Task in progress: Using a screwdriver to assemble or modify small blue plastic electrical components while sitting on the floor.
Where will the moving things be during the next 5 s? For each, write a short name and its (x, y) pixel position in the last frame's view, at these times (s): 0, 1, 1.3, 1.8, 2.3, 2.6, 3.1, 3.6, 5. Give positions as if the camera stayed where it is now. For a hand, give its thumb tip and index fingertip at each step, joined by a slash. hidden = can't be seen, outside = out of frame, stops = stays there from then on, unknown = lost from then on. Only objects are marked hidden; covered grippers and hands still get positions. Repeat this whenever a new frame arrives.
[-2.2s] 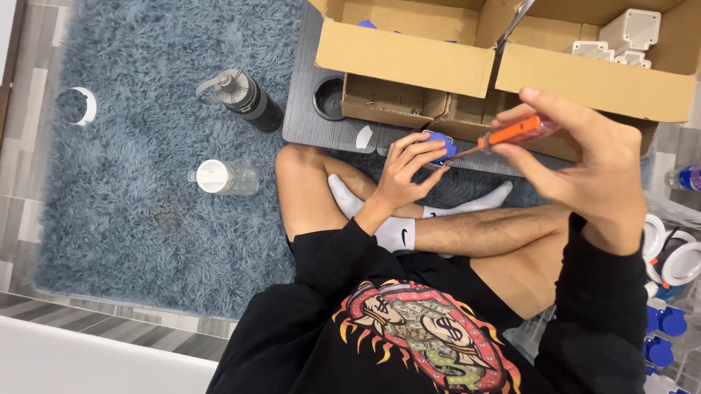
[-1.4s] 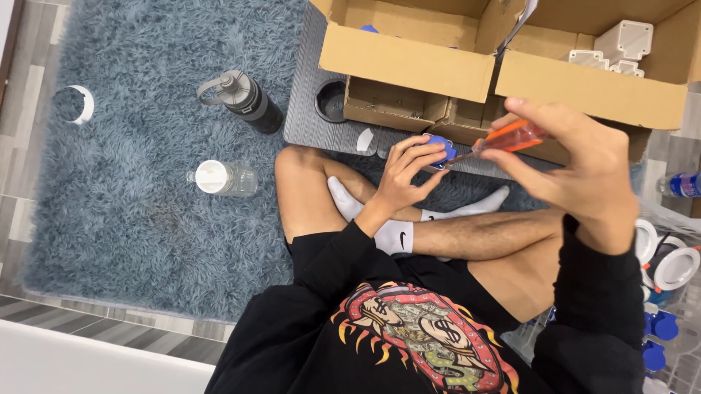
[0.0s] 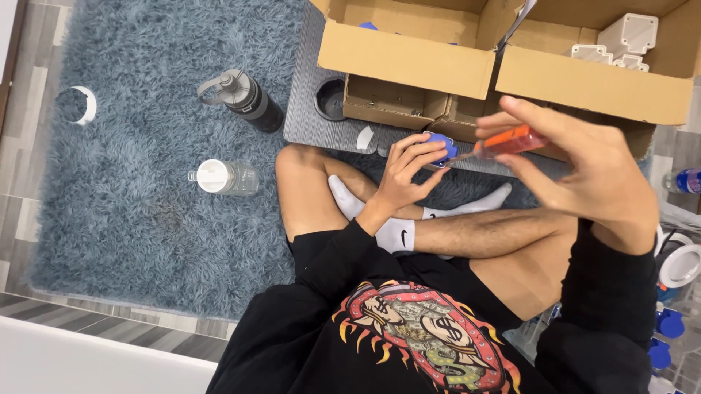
orange-handled screwdriver: (502, 143) (503, 145) (500, 143) (506, 147) (507, 151) (515, 161) (531, 194) (506, 147) (525, 222)
left hand: (444, 167)/(444, 153) (445, 168)/(446, 153) (446, 167)/(446, 153) (447, 169)/(447, 154) (448, 170)/(448, 155) (449, 169)/(450, 154) (442, 168)/(444, 155) (445, 177)/(450, 164) (403, 186)/(406, 174)
right hand: (504, 167)/(500, 98) (470, 134)/(520, 97) (503, 157)/(505, 96) (478, 132)/(524, 97) (516, 173)/(520, 112) (484, 153)/(538, 124) (522, 226)/(533, 170) (507, 154)/(538, 134) (558, 234)/(600, 233)

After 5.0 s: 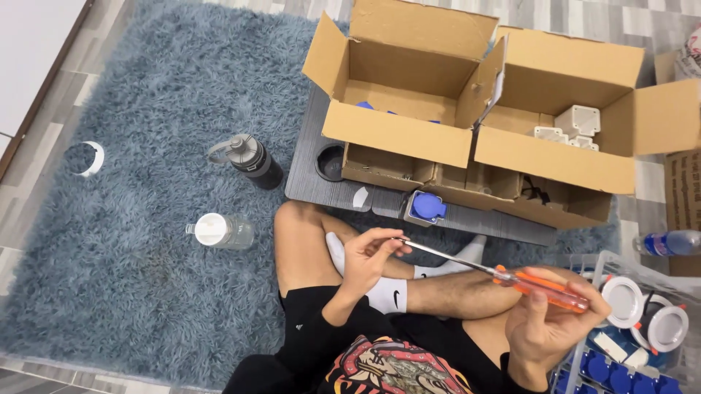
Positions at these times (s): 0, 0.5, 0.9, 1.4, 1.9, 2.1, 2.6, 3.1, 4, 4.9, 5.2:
orange-handled screwdriver: (509, 278) (512, 300) (523, 295) (439, 252) (392, 164) (412, 163) (440, 178) (446, 184) (444, 181) (442, 184) (447, 179)
small metal screw: (399, 240) (399, 270) (412, 280) hidden hidden hidden hidden hidden hidden hidden hidden
left hand: (396, 243)/(398, 232) (393, 276)/(394, 269) (410, 289)/(410, 278) (431, 261)/(435, 234) (400, 182)/(381, 144) (416, 178)/(405, 145) (451, 197)/(448, 156) (444, 183)/(468, 169) (439, 187)/(463, 172) (443, 197)/(461, 173) (438, 184)/(461, 168)
right hand: (540, 289)/(577, 288) (534, 311)/(574, 306) (542, 301)/(592, 288) (427, 272)/(454, 235) (423, 213)/(443, 191) (423, 214)/(443, 194) (424, 218)/(443, 203) (422, 224)/(442, 207) stops

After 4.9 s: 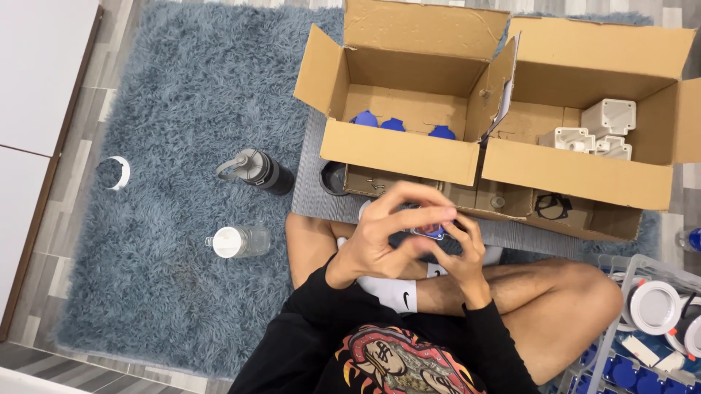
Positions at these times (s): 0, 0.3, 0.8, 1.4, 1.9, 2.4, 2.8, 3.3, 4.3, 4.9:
orange-handled screwdriver: (428, 224) (434, 220) (428, 225) (428, 228) (422, 229) (421, 222) (421, 218) (414, 226) (325, 193) (308, 247)
left hand: (429, 240)/(450, 213) (423, 226)/(450, 207) (442, 243)/(452, 203) (438, 240)/(447, 213) (429, 238)/(437, 210) (412, 229)/(437, 211) (414, 229)/(434, 210) (429, 252)/(428, 214) (326, 206)/(290, 194) (286, 267)/(230, 252)
right hand: (426, 237)/(443, 223) (424, 237)/(442, 222) (424, 237)/(442, 222) (428, 240)/(443, 225) (428, 239)/(443, 224) (429, 238)/(444, 228) (433, 246)/(443, 229) (425, 245)/(438, 225) (422, 242)/(439, 228) (431, 258)/(457, 238)

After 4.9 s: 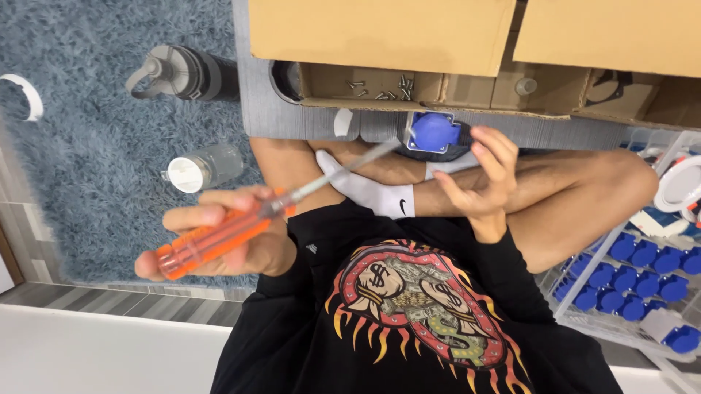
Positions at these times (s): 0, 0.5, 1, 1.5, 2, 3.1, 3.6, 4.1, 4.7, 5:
orange-handled screwdriver: (263, 213) (331, 210) (335, 204) (339, 203) (335, 203) (331, 184) (301, 178) (362, 161) (447, 121) (457, 131)
small metal screw: (403, 139) (457, 185) (460, 184) (459, 183) (458, 185) (447, 176) (409, 142) hidden hidden hidden
left hand: (240, 248)/(141, 260) (295, 233)/(225, 216) (297, 230)/(231, 204) (303, 229)/(236, 204) (299, 228)/(233, 201) (294, 199)/(233, 168) (288, 208)/(204, 199) (401, 169)/(341, 152) (487, 131)/(492, 98) (513, 193)/(504, 105)
right hand: (435, 171)/(472, 145) (460, 187)/(473, 183) (463, 184)/(470, 183) (462, 183)/(466, 182) (457, 186)/(468, 185) (439, 181)/(448, 181) (409, 152)/(411, 147) (414, 154)/(415, 153) (418, 162)/(423, 159) (415, 157)/(420, 146)

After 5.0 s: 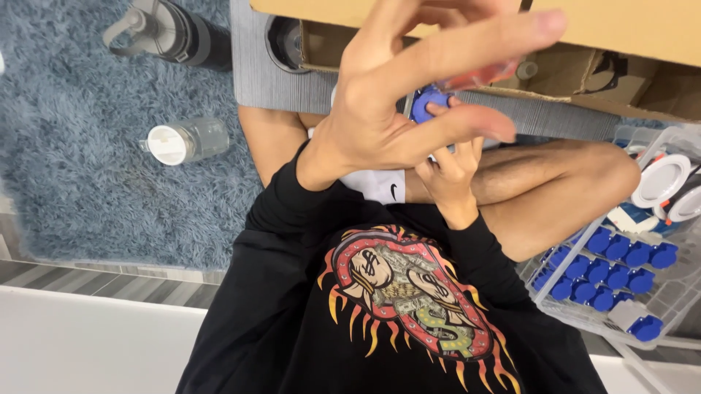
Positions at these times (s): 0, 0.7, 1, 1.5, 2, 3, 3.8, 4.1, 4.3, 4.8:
orange-handled screwdriver: (476, 77) (493, 80) (472, 90) (483, 85) (510, 83) (498, 79) (502, 89) (501, 91) (482, 107) (491, 81)
left hand: (526, 150)/(535, 39) (486, 88)/(547, 45) (498, 115)/(536, 59) (498, 99)/(547, 47) (507, 91)/(572, 36) (503, 94)/(560, 31) (492, 95)/(561, 37) (497, 99)/(559, 48) (514, 129)/(554, 54) (488, 95)/(548, 29)
right hand: (414, 136)/(421, 123) (415, 140)/(416, 138) (414, 138)/(417, 136) stops

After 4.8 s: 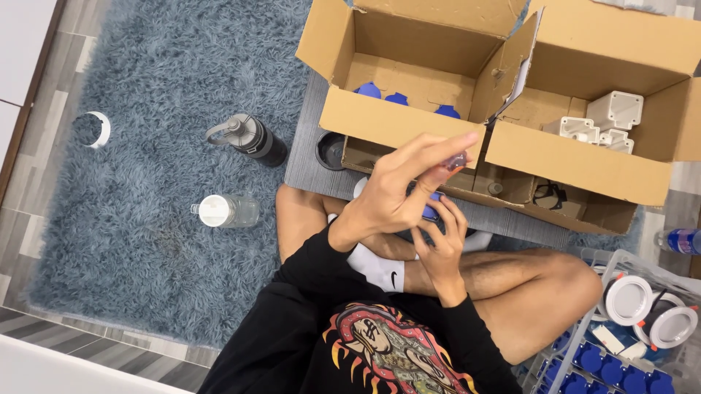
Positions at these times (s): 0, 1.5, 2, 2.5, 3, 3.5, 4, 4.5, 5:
orange-handled screwdriver: (451, 165) (449, 172) (439, 176) (445, 168) (434, 169) (371, 259) (412, 242) (422, 216) (422, 216)
blue-lidded socket with white housing: (430, 206) (429, 206) (426, 203) (427, 206) (423, 202) (426, 197) (436, 204) (440, 264) (433, 273)
left hand: (452, 174)/(473, 142) (448, 176)/(472, 146) (460, 189)/(468, 149) (450, 179)/(465, 146) (448, 186)/(448, 145) (378, 258)/(377, 254) (408, 257)/(424, 249) (418, 236)/(433, 233) (422, 292)/(426, 259)
right hand: (413, 218)/(417, 222) (412, 218)/(417, 223) (411, 219)/(416, 222) (410, 217)/(414, 220) (412, 219)/(415, 220) (424, 218)/(442, 203) (419, 214)/(450, 192) (432, 279)/(453, 251) (441, 286)/(452, 253)

